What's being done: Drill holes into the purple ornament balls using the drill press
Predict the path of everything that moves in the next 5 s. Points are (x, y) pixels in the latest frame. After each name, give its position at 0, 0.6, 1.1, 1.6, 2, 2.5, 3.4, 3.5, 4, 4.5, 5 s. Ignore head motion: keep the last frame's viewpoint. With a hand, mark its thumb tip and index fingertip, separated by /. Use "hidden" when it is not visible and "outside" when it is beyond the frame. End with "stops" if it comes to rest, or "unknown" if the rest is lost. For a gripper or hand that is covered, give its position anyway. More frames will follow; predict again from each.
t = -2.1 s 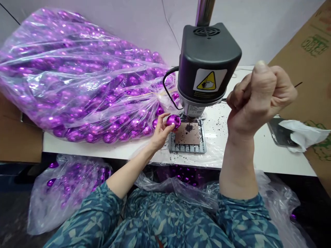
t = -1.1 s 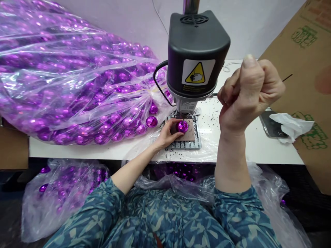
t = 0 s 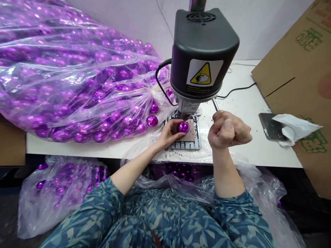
drill press feed lever: (216, 106) (222, 90) (222, 91) (221, 93) (221, 93) (224, 88) (218, 100) (217, 102) (216, 104) (218, 101) (220, 94)
purple ornament ball: (184, 127) (184, 167) hidden hidden hidden hidden hidden hidden hidden hidden hidden
purple ornament ball: (152, 121) (152, 121) (172, 123) (181, 125) (180, 124) (182, 126) (183, 127) (183, 127) (183, 127) (183, 128) (167, 178)
left hand: (187, 133)/(182, 123) (176, 143)/(173, 133) (173, 127)/(170, 118) (180, 127)/(178, 119) (179, 126)/(177, 119) (179, 127)/(178, 120) (185, 131)/(182, 122) (185, 131)/(182, 122) (185, 131)/(182, 122) (185, 130)/(183, 122) (164, 122)/(166, 121)
right hand: (226, 119)/(227, 133) (260, 21)/(251, 77) (272, 36)/(250, 79) (270, 43)/(251, 81) (263, 29)/(251, 81) (253, 26)/(253, 63) (247, 93)/(239, 121) (243, 99)/(237, 122) (230, 117)/(227, 129) (240, 98)/(233, 122) (259, 51)/(244, 92)

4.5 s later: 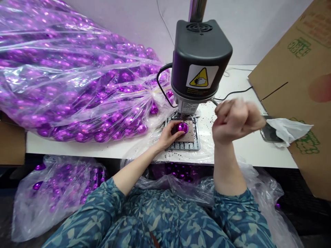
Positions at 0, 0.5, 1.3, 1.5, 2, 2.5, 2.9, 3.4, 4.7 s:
drill press feed lever: (215, 103) (216, 97) (217, 98) (216, 98) (216, 98) (216, 98) (217, 96) (215, 100) (216, 99)
purple ornament ball: (183, 128) (167, 175) stops
purple ornament ball: (154, 110) (154, 110) (173, 122) (178, 125) (181, 125) (180, 123) (183, 128) (183, 128) (179, 135)
left hand: (184, 131)/(182, 123) (164, 123)/(165, 122) (173, 121)/(170, 116) (179, 125)/(175, 121) (183, 129)/(179, 121) (180, 125)/(177, 119) (184, 133)/(182, 123) (185, 134)/(182, 123) (183, 141)/(179, 131)
right hand: (234, 100)/(228, 122) (248, 60)/(238, 95) (251, 66)/(234, 100) (251, 66)/(235, 100) (252, 70)/(235, 102) (252, 64)/(237, 101) (257, 51)/(240, 88) (246, 79)/(233, 111) (249, 67)/(237, 100)

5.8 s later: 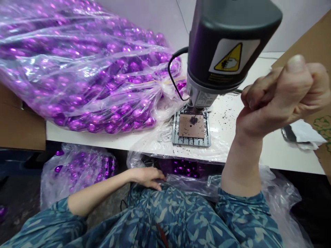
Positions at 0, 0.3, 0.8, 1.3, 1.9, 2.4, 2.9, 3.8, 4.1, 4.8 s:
drill press feed lever: (238, 91) (241, 88) (244, 87) (243, 88) (242, 88) (243, 89) (242, 90) (241, 91) (244, 87) (245, 85)
purple ornament ball: hidden hidden hidden (168, 100) (170, 101) (169, 104) (182, 120) (193, 122) stops
left hand: (162, 190)/(166, 184) (162, 111)/(168, 109) unknown
right hand: (303, 56)/(268, 97) (308, 52)/(270, 102) (293, 63)/(271, 106) (288, 68)/(273, 106) (288, 68)/(269, 107) (293, 68)/(268, 108) (300, 66)/(270, 107) (295, 75)/(266, 110) (299, 39)/(274, 91) (314, 14)/(281, 76)

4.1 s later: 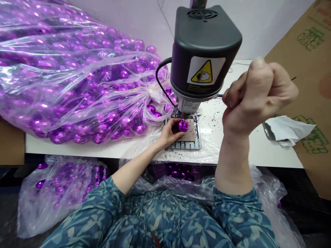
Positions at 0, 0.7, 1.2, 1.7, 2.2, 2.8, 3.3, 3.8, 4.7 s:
drill press feed lever: (221, 96) (221, 93) (218, 100) (217, 103) (219, 100) (223, 91) (222, 91) (222, 92) (222, 94)
purple ornament ball: (183, 126) (184, 127) (184, 127) (184, 127) (184, 127) (182, 174) hidden hidden hidden
purple ornament ball: (151, 110) (151, 110) (151, 110) (151, 110) (151, 110) (151, 110) (153, 107) (158, 108) (182, 125)
left hand: (186, 133)/(181, 121) (187, 133)/(183, 121) (187, 133)/(182, 122) (187, 133)/(182, 122) (188, 133)/(182, 121) (184, 165)/(185, 152) (158, 119)/(163, 116) (152, 102)/(155, 99) (183, 130)/(180, 118)
right hand: (257, 57)/(245, 98) (263, 39)/(249, 86) (249, 93)/(240, 120) (233, 116)/(232, 127) (248, 93)/(237, 119) (259, 36)/(254, 80) (262, 37)/(248, 82) (263, 40)/(249, 85) (267, 46)/(248, 86)

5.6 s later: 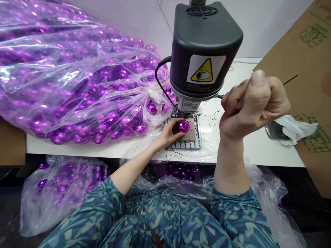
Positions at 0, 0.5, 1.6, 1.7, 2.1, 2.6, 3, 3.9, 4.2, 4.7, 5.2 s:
purple ornament ball: (184, 127) (183, 127) (181, 164) (181, 171) hidden hidden hidden hidden hidden hidden hidden
purple ornament ball: (151, 109) (151, 109) (151, 109) (151, 109) (151, 105) (166, 115) (173, 123) (180, 123) stops
left hand: (186, 134)/(183, 121) (186, 134)/(183, 121) (186, 180)/(185, 159) (183, 175)/(183, 155) (153, 109)/(156, 106) (163, 111)/(165, 109) (166, 112)/(173, 117) (182, 126)/(178, 116) (184, 130)/(181, 118) stops
right hand: (264, 71)/(241, 109) (240, 106)/(233, 124) (265, 54)/(245, 95) (265, 53)/(243, 94) (266, 58)/(243, 95) (267, 61)/(243, 99) (266, 62)/(245, 99) (270, 68)/(242, 102) (267, 68)/(242, 103) (271, 69)/(243, 103) (265, 71)/(243, 104)

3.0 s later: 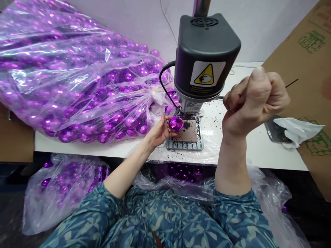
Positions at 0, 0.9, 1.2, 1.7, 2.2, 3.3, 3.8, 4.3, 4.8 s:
purple ornament ball: (176, 124) (182, 124) (185, 125) (184, 125) (184, 124) (184, 125) (185, 126) stops
left hand: (169, 113)/(176, 118) (184, 127)/(180, 118) (186, 131)/(184, 120) (186, 131)/(180, 119) (185, 130)/(182, 120) (184, 129)/(181, 120) (186, 131)/(182, 121) (188, 135)/(185, 122) (189, 135)/(184, 122)
right hand: (262, 69)/(244, 101) (265, 74)/(241, 104) (262, 73)/(242, 105) (266, 75)/(243, 105) (261, 76)/(243, 105) (259, 74)/(241, 107) (259, 71)/(240, 105) (260, 75)/(242, 106) (246, 102)/(236, 122)

